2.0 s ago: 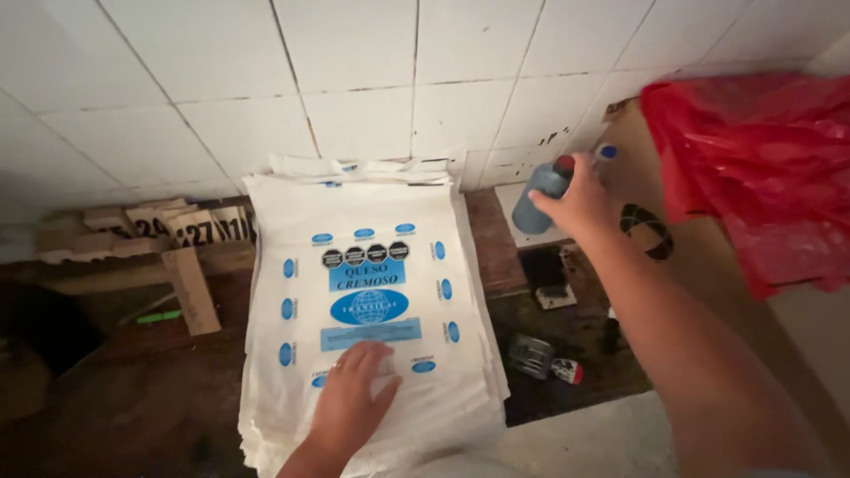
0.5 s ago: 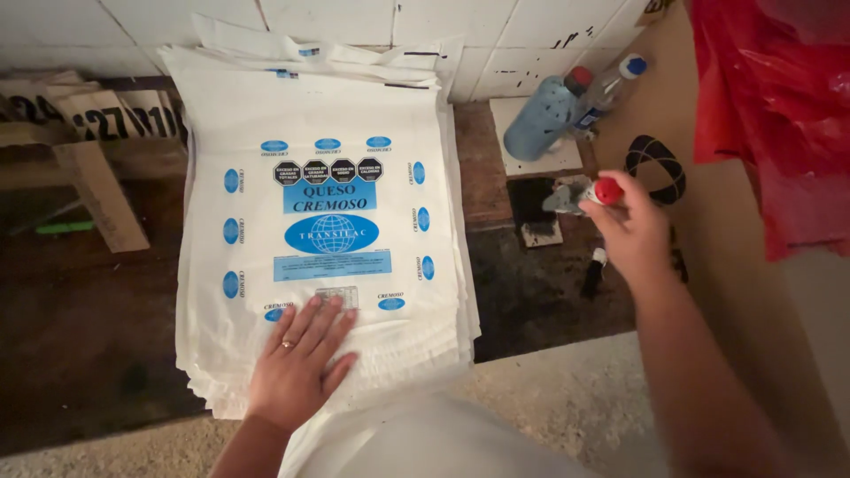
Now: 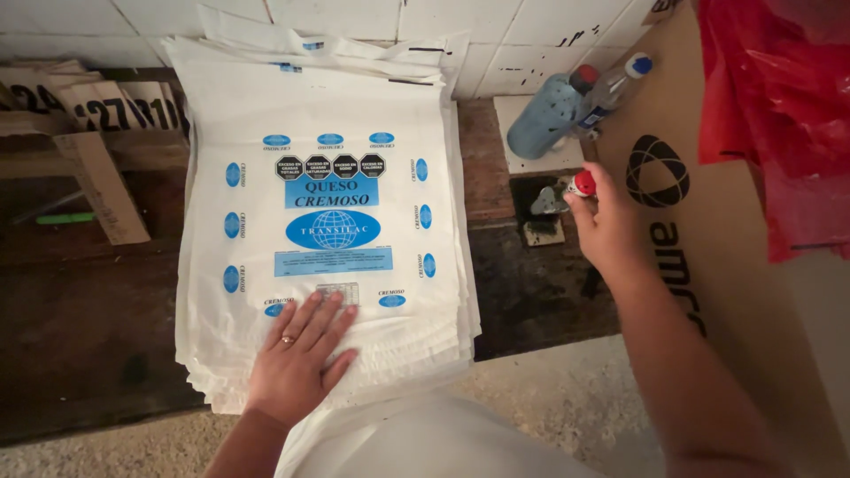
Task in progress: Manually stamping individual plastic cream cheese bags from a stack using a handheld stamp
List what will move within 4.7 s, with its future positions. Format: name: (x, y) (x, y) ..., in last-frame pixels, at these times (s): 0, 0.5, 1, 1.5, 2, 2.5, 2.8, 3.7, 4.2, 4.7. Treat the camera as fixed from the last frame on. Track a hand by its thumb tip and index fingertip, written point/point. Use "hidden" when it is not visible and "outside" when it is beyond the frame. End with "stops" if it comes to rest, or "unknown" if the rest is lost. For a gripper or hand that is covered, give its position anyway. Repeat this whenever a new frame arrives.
date stamp with red knob: (560, 194) (555, 200) (509, 218) (359, 267) (355, 269) (467, 250) (486, 258) (391, 287) (379, 266) (463, 268)
left hand: (355, 351)/(354, 307) (354, 350)/(352, 306) (371, 353)/(357, 303) (386, 356)/(368, 298) (385, 355)/(367, 297) (355, 329)/(354, 315) (351, 325)/(345, 317) (323, 297)/(320, 292) (318, 304)/(319, 303) (325, 315)/(342, 307)
right hand: (570, 197)/(582, 167) (561, 205)/(575, 177) (529, 217)/(550, 184) (374, 277)/(383, 239) (376, 277)/(386, 240) (503, 247)/(522, 219) (524, 259)/(541, 230) (410, 297)/(423, 255) (405, 267)/(415, 232) (498, 263)/(513, 235)

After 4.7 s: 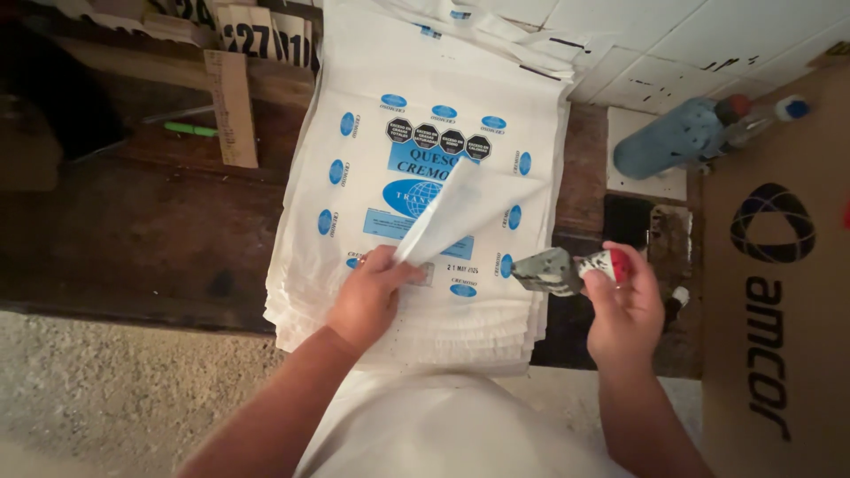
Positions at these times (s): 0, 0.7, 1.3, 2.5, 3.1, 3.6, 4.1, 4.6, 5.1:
date stamp with red knob: (568, 270) (560, 288) (504, 246) (525, 250) (471, 291) (541, 257) (479, 301) (513, 251) (575, 307)
white printed cheese bag: (465, 299) (463, 241) hidden hidden hidden hidden hidden hidden hidden
left hand: (401, 279)/(419, 276) (417, 280)/(414, 270) (415, 320)/(424, 288) (419, 317)/(421, 301) (399, 279)/(398, 269) (417, 321)/(415, 307) (400, 281)/(401, 287) (410, 347)/(416, 319) (398, 298)/(402, 295)
right hand: (591, 274)/(613, 250) (568, 295)/(596, 262) (515, 251)/(537, 215) (537, 261)/(558, 225) (465, 304)/(483, 272) (557, 261)/(576, 229) (472, 316)/(493, 281) (526, 250)/(546, 219) (606, 315)/(616, 278)

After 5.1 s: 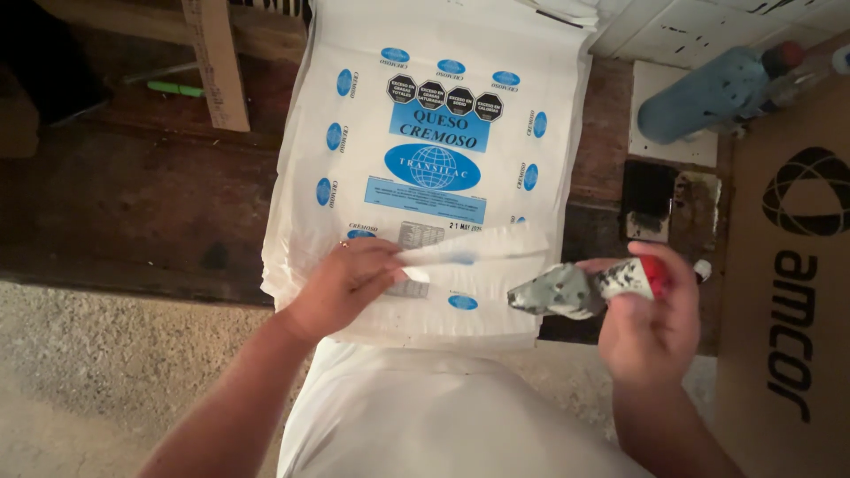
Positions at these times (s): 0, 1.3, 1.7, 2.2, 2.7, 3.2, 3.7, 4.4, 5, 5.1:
date stamp with red knob: (587, 287) (705, 212) (704, 195) (698, 185) (730, 223) (621, 323) (479, 286) (488, 260) (528, 287) (541, 307)
left hand: (398, 274)/(403, 271) (378, 278)/(413, 275) (401, 317)/(413, 277) (407, 326)/(419, 295) (409, 307)/(416, 290) (390, 264)/(387, 262) (391, 252)/(387, 251) (398, 279)/(397, 249) (376, 282)/(420, 277) (377, 284)/(419, 282)
right hand: (620, 295)/(634, 256) (716, 221)/(763, 193) (714, 203)/(745, 172) (705, 192)/(734, 165) (752, 235)/(797, 210) (646, 335)/(672, 300) (471, 299)/(503, 268) (525, 239)/(509, 217) (572, 272)/(552, 244) (587, 293)/(564, 265)

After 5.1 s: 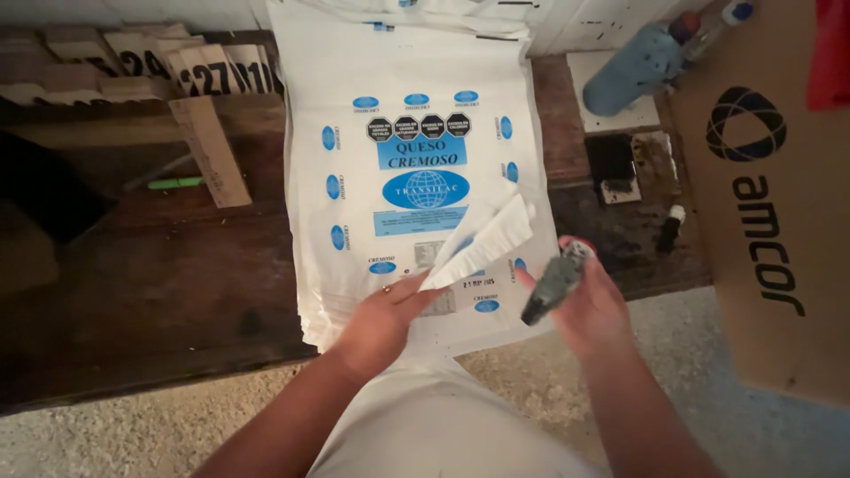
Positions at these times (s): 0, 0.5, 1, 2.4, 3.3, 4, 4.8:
date stamp with red knob: (556, 281) (583, 310) (604, 307) (489, 220) (484, 210) (489, 226) (559, 217)
white printed cheese bag: (421, 173) (421, 132) (402, 114) hidden hidden hidden hidden
white printed cheese bag: (462, 312) (462, 312) (432, 247) hidden hidden hidden hidden
white printed cheese bag: hidden hidden hidden hidden (439, 273) (468, 152) hidden
left hand: (408, 304)/(446, 291) (370, 127)/(433, 143) (405, 348)/(430, 317) (421, 254)/(431, 233) (430, 241)/(435, 220) (412, 155)/(411, 142) (417, 292)/(418, 277)
right hand: (592, 258)/(565, 240) (620, 292)/(592, 273) (641, 298)/(622, 278) (488, 230)/(507, 197) (482, 219)/(497, 186) (483, 235)/(499, 204) (579, 225)/(600, 188)

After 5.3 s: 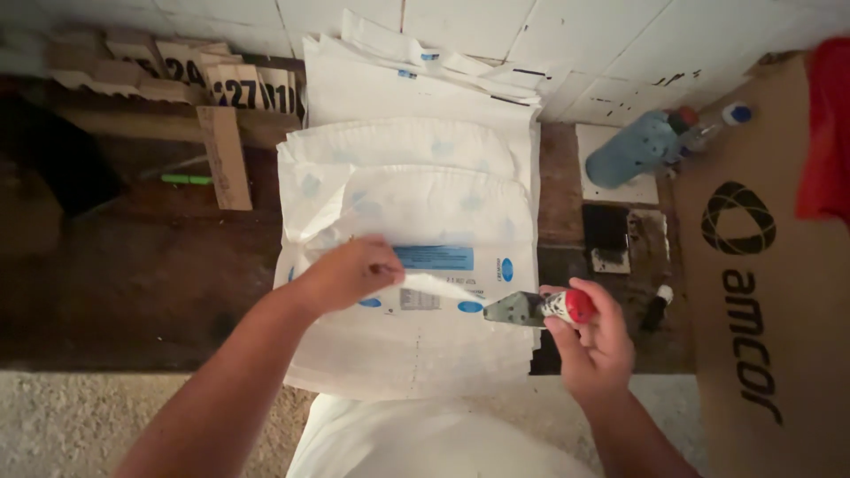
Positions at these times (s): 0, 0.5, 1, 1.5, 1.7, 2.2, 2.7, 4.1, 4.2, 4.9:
date stamp with red knob: (538, 308) (472, 275) (538, 272) (475, 289) (477, 262) (660, 227) (641, 218) (518, 305) (488, 290) (508, 302)
white printed cheese bag: (418, 272) (431, 210) hidden hidden hidden hidden hidden hidden hidden hidden
white printed cheese bag: hidden (424, 308) (424, 300) (419, 203) hidden hidden hidden hidden hidden hidden
white printed cheese bag: hidden hidden hidden (419, 306) (419, 306) (420, 277) (421, 214) hidden hidden hidden
white printed cheese bag: hidden hidden hidden hidden hidden hidden (425, 301) (414, 225) (406, 213) hidden
white printed cheese bag: hidden hidden hidden hidden hidden hidden hidden (407, 303) (407, 303) (428, 237)
left hand: (397, 279)/(402, 277) (403, 307)/(417, 280) (401, 314)/(402, 304) (393, 175)/(375, 151) (412, 295)/(431, 259) (383, 289)/(384, 285) (401, 243)/(413, 215) (324, 222)/(338, 205) (302, 185)/(296, 163) (354, 241)/(358, 240)
right hand: (548, 320)/(575, 283) (469, 284)/(482, 252) (552, 280)/(575, 241) (474, 299)/(492, 269) (480, 267)/(497, 233) (670, 231)/(699, 205) (643, 225)/(670, 201) (525, 314)/(543, 280) (493, 305)/(509, 275) (512, 311)/(538, 275)

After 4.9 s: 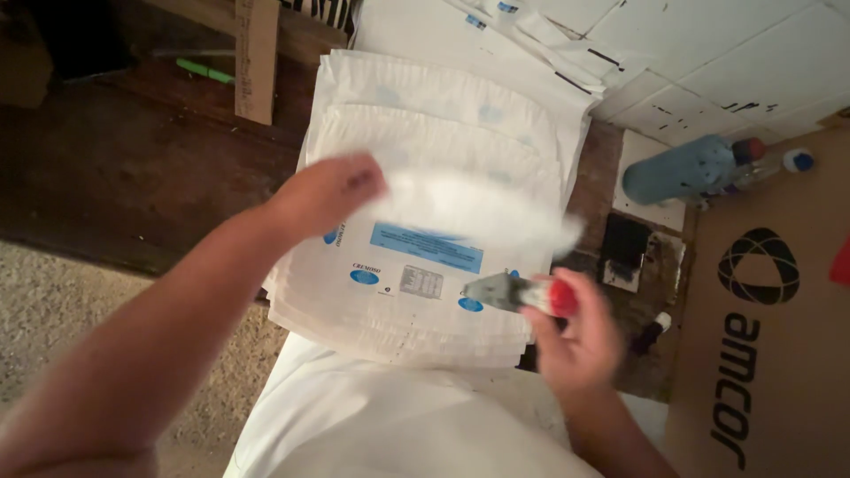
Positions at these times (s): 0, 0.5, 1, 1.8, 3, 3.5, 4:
date stamp with red knob: (521, 293) (542, 260) (474, 294) (518, 316) (656, 247) (611, 279) (467, 305)
white printed cheese bag: (452, 206) (440, 182) hidden hidden hidden hidden hidden
white printed cheese bag: (414, 281) (424, 271) (448, 182) hidden hidden hidden hidden
white printed cheese bag: hidden hidden (418, 280) (453, 184) hidden hidden hidden
white printed cheese bag: hidden hidden hidden (420, 285) (421, 250) (417, 175) (417, 175)
left hand: (374, 189)/(378, 190) (368, 285)/(379, 271) (389, 147)/(380, 105) (370, 150)/(362, 138) (370, 266)/(377, 256) (389, 256)/(405, 243) (350, 335)/(383, 306)
right hand: (522, 304)/(560, 274) (557, 270)/(591, 237) (476, 309)/(499, 284) (525, 325)/(551, 300) (666, 254)/(697, 232) (624, 292)/(652, 266) (466, 321)/(484, 293)

